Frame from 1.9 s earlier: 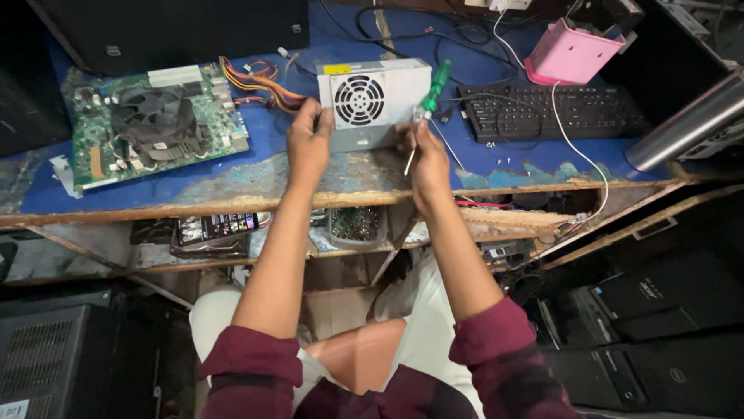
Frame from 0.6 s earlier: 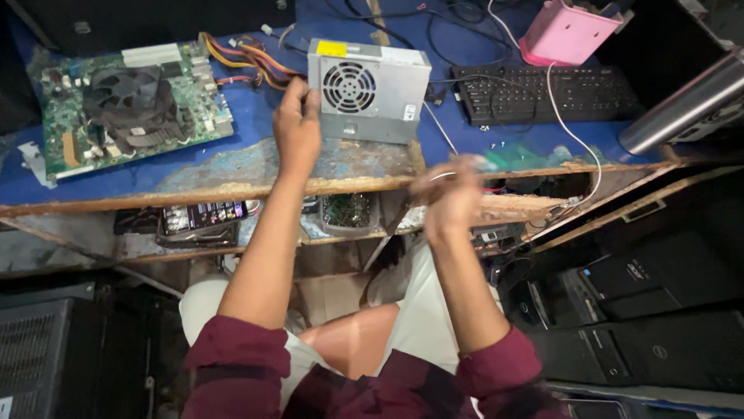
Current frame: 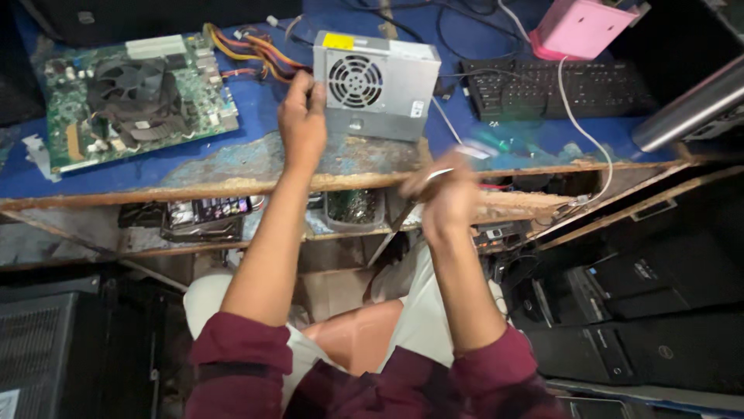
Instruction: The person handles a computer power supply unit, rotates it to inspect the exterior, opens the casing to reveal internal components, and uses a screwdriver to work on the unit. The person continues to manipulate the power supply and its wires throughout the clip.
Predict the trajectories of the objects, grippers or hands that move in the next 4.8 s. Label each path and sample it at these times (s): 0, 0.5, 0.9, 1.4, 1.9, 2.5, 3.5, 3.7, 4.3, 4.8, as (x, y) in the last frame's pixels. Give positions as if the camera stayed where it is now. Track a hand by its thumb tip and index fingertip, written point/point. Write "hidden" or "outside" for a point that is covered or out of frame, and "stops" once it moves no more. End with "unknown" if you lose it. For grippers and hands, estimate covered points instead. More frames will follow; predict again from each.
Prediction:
silver computer power supply with wires: (375, 88) (370, 85) (377, 90) (380, 89) (375, 88) (377, 92) (377, 101) stops
green-handled screwdriver: (467, 154) (516, 158) (619, 198) (543, 159) (515, 146) (456, 145) (453, 100) stops
left hand: (320, 85)/(316, 89) (314, 84)/(312, 89) (320, 85)/(317, 88) (323, 88)/(322, 92) (319, 87)/(318, 95) (317, 88)/(319, 93) (318, 88)/(321, 95) (317, 87)/(320, 94) (313, 85)/(319, 97) (314, 105)/(318, 94)
right hand: (471, 151)/(448, 168) (506, 159)/(477, 165) (626, 190)/(588, 180) (537, 173)/(508, 179) (512, 165)/(485, 179) (449, 176)/(436, 197) (431, 115)/(422, 113) (437, 120)/(421, 112) (426, 113)/(420, 124) (431, 110)/(420, 115)

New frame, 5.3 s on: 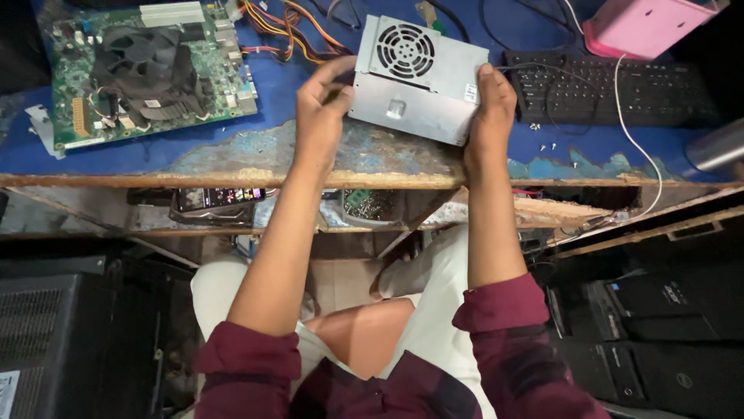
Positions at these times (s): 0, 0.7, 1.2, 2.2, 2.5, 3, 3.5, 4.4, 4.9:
silver computer power supply with wires: (416, 81) (420, 83) (413, 86) (392, 55) (371, 79) (362, 85) (383, 89) (379, 94) (386, 98)
left hand: (355, 95)/(357, 61) (360, 100)/(359, 68) (349, 81)/(345, 50) (355, 75)/(333, 31) (271, 74)/(298, 52) (269, 96)/(273, 76) (302, 81)/(330, 83) (343, 89)/(352, 56) (344, 91)/(354, 55)
right hand: (487, 70)/(470, 70) (490, 79)/(468, 76) (446, 124)/(460, 112) (401, 154)/(420, 114) (389, 169)/(401, 148) (393, 169)/(405, 151) (421, 128)/(446, 97) (277, 250)/(264, 232) (282, 239)/(277, 220)

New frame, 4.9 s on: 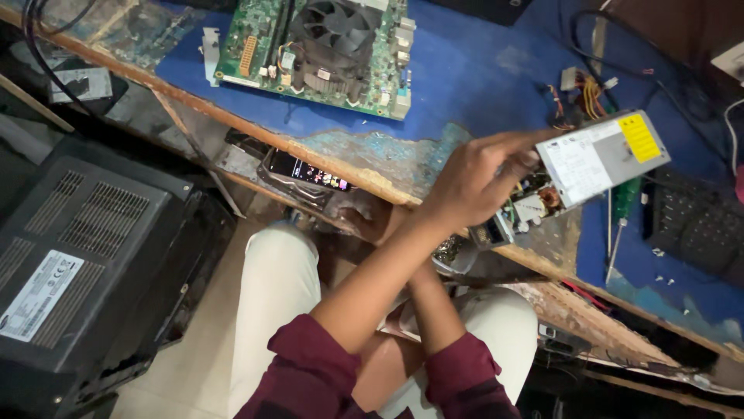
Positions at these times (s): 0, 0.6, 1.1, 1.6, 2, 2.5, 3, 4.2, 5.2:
silver computer power supply with wires: (570, 180) (545, 164) (554, 174) (555, 170) (551, 167) (556, 162) (556, 156) (544, 155) (569, 160)
left hand: (533, 157)/(555, 129) (494, 116)/(503, 120) (493, 115)/(500, 130) (505, 114)/(508, 121) (500, 108)/(508, 105) (495, 110)/(500, 118) (498, 124)/(496, 104) (499, 147)/(498, 108) (522, 171)/(519, 106)
right hand: (359, 234)/(360, 215) (550, 321)/(556, 304) (588, 227)/(611, 220) (593, 210)/(605, 223) (602, 218)/(601, 232) (657, 173)/(653, 157) (667, 153)/(654, 136) (647, 131)/(622, 133) (677, 179)/(631, 158)

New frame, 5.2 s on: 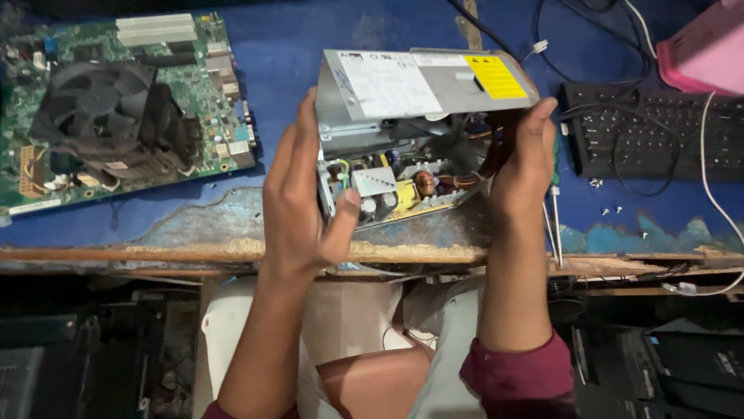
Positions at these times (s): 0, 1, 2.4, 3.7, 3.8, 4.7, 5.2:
silver computer power supply with wires: (416, 134) (453, 138) (424, 158) (426, 169) (425, 170) (412, 157) (408, 155)
left hand: (350, 183)/(308, 103) (370, 202)/(324, 108) (320, 138)/(321, 144) (318, 135)/(325, 138) (318, 134)/(325, 137) (314, 133)/(319, 140) (289, 216)/(293, 125)
right hand: (553, 104)/(506, 87) (599, 131)/(546, 67) (551, 123)/(510, 69) (507, 141)/(504, 109) (505, 142)/(505, 109) (515, 142)/(494, 88) (496, 144)/(483, 94)

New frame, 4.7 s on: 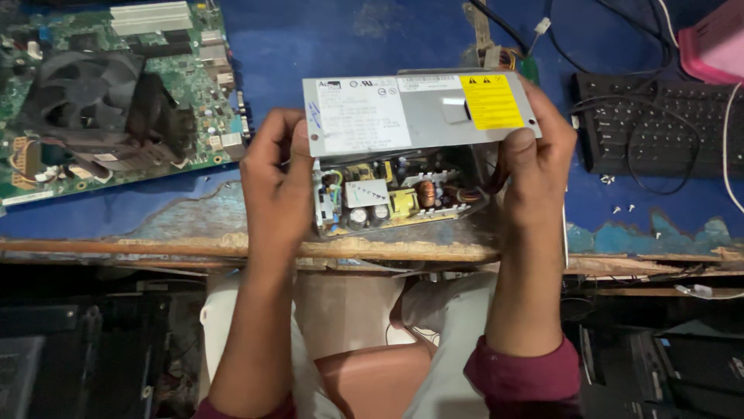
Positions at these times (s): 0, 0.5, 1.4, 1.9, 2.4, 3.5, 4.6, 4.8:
silver computer power supply with wires: (413, 149) (407, 148) (407, 149) (409, 142) (407, 141) (410, 129) (394, 159) (402, 169)
left hand: (310, 123)/(316, 130) (279, 214)/(285, 115) (313, 175)/(305, 115) (311, 174)/(295, 117) (317, 168)/(292, 119) (305, 171)/(302, 108) (166, 162)/(304, 116) (174, 149)/(307, 114)
right hand: (522, 136)/(502, 76) (502, 138)/(490, 82) (506, 185)/(503, 159) (505, 190)/(498, 167) (481, 217)/(488, 186) (423, 190)/(448, 176) (559, 138)/(523, 144) (560, 143)/(527, 151)

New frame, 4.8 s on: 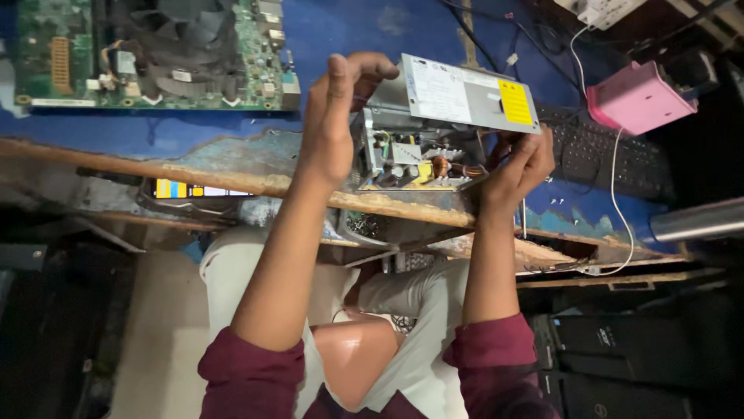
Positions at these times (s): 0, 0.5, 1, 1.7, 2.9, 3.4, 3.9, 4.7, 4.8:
left hand: (331, 61)/(393, 72) (359, 63)/(390, 71) (366, 74)/(380, 81) (371, 83)/(378, 86) (367, 86)/(378, 88) (369, 85)/(380, 88) (375, 85)/(377, 86) (379, 88)/(378, 86) (380, 89)/(380, 85)
right hand: (541, 130)/(512, 138) (529, 136)/(513, 147) (458, 187)/(469, 180) (442, 203)/(466, 170) (393, 231)/(414, 168) (426, 223)/(444, 184) (510, 196)/(523, 177) (516, 181)/(525, 169) (515, 182)/(524, 168)

